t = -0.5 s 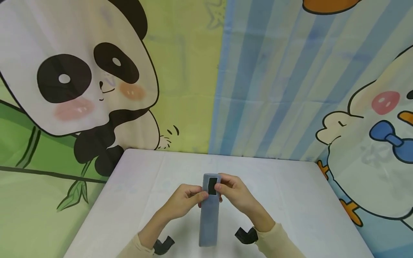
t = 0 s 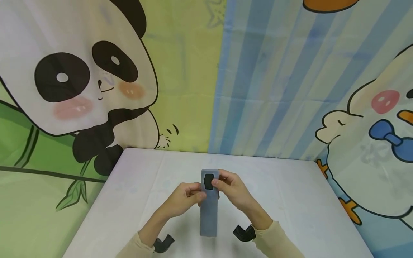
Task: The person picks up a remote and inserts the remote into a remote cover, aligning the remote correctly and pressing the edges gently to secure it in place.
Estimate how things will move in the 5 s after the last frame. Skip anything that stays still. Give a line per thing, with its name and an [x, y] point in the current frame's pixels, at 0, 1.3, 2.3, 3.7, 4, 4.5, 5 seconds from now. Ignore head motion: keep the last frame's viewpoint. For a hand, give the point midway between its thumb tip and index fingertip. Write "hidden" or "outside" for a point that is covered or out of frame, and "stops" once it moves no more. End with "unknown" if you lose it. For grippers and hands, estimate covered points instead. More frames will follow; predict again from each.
remote in translucent blue-gray cover: [209, 203] [204, 191] [215, 200] [207, 209] [207, 205] [211, 195] [212, 188]
left hand: [205, 197] [203, 181] [205, 194] [196, 187] [197, 185] [202, 198] [203, 192]
right hand: [209, 182] [210, 190] [209, 181] [202, 190] [207, 188] [213, 186] [212, 191]

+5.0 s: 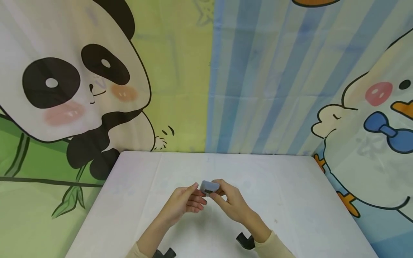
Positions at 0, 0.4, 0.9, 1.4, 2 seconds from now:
left hand: [199, 192] [202, 192] [203, 192] [204, 187] [205, 184]
right hand: [208, 191] [208, 196] [214, 187] [213, 183] [212, 183]

